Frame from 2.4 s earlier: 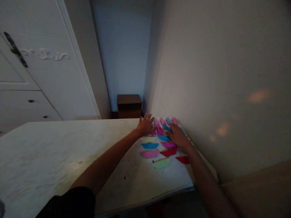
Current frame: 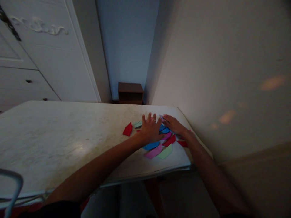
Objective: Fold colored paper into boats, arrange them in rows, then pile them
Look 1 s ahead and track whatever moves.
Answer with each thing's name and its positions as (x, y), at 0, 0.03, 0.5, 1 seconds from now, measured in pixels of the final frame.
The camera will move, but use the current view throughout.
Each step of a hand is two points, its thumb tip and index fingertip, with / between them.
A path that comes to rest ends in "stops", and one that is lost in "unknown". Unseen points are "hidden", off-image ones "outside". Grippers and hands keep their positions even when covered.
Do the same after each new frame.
red paper boat: (183, 144) (183, 144) (183, 144) (181, 150)
left hand: (165, 136)/(161, 118) (165, 136)/(161, 119) (160, 143)/(153, 121) (169, 135)/(165, 117)

